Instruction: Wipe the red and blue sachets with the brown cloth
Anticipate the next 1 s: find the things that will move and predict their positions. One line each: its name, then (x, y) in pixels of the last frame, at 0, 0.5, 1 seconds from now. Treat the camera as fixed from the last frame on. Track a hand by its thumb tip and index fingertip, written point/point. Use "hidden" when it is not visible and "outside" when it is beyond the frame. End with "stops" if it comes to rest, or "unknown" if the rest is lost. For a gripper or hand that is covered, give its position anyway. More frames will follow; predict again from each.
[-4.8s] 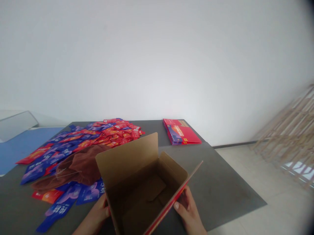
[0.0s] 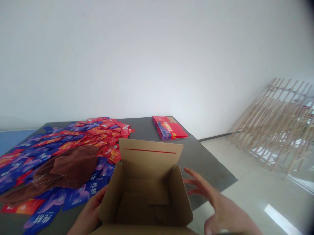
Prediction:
open red cardboard box: (146, 193) (143, 184) (146, 176)
left hand: (119, 203)/(117, 194) (115, 195)/(117, 184) (118, 206)/(118, 205)

